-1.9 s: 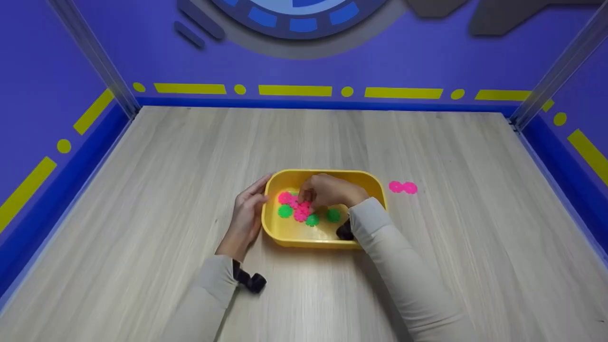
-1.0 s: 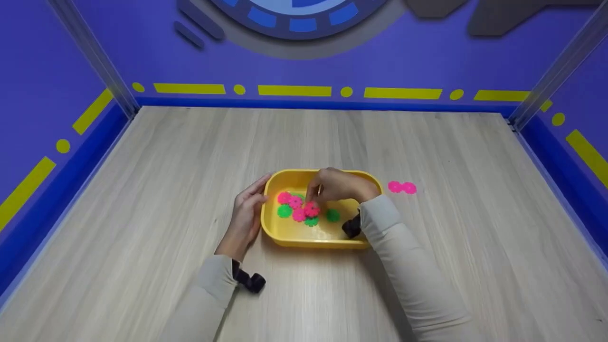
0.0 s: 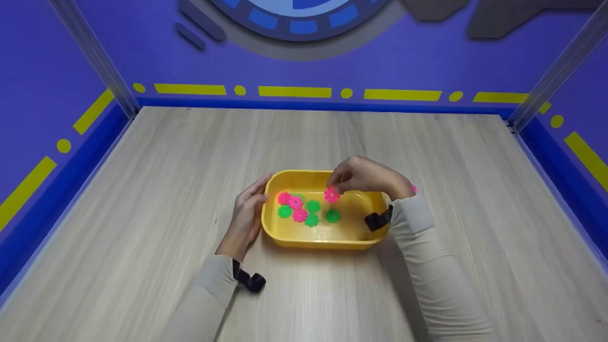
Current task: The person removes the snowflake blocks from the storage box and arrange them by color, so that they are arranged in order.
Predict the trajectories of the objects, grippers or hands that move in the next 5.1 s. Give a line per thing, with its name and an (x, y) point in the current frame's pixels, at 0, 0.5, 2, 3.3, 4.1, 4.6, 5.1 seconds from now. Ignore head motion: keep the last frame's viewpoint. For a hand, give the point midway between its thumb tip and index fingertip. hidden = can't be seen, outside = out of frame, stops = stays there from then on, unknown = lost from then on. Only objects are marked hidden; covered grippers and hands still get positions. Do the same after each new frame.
pink snowflake block: (332, 195) (347, 190) (392, 178) (417, 184) (425, 188) stops
right hand: (336, 194) (352, 190) (397, 179) (423, 184) (431, 189) stops

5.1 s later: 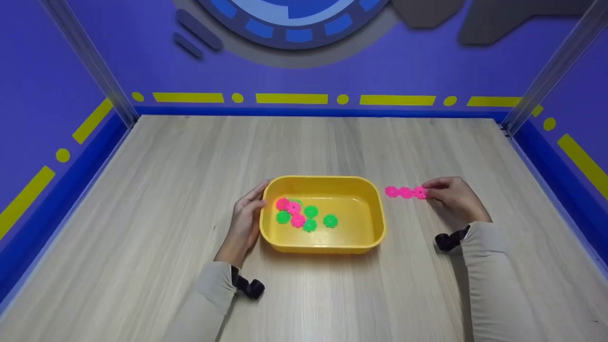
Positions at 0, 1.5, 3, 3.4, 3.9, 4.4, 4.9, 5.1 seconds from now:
right hand: (426, 193) (426, 194) (385, 174) (361, 183) (335, 188) (319, 199) (310, 205) (307, 208)

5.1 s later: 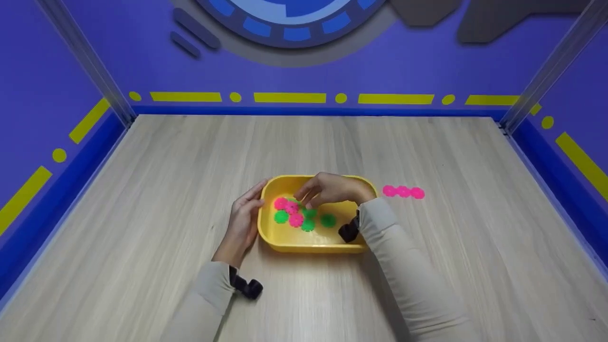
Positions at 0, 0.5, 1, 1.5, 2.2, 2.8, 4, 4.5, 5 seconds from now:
pink snowflake block: (292, 207) (292, 207) (293, 209) (292, 209) (296, 216) (300, 216) (309, 213) (317, 206) (326, 198)
right hand: (305, 207) (300, 210) (296, 211) (296, 212) (300, 217) (303, 219) (313, 213) (320, 205) (331, 198)

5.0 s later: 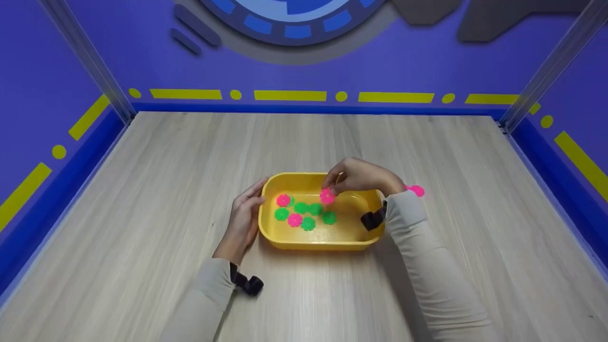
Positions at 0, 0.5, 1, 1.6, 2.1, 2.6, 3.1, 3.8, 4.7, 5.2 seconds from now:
pink snowflake block: (327, 196) (343, 186) (360, 178) (382, 176) (397, 177) (409, 178) (415, 182) (422, 186) (430, 189) (431, 190)
right hand: (332, 195) (347, 185) (365, 177) (388, 176) (402, 177) (414, 179) (422, 181) (430, 186) (437, 190) (437, 190)

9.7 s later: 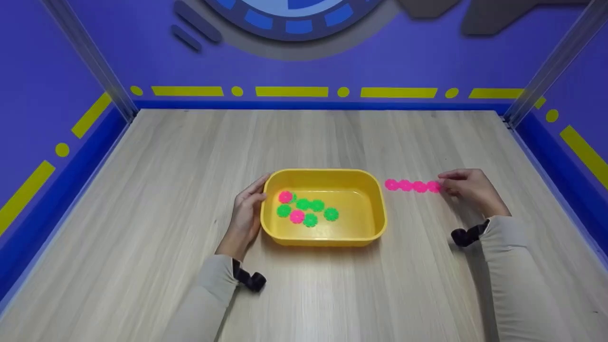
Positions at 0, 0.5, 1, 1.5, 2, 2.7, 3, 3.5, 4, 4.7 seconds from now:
right hand: (442, 184) (435, 175) (419, 168) (394, 167) (371, 177) (335, 187) (326, 192) (315, 200) (303, 211) (299, 218)

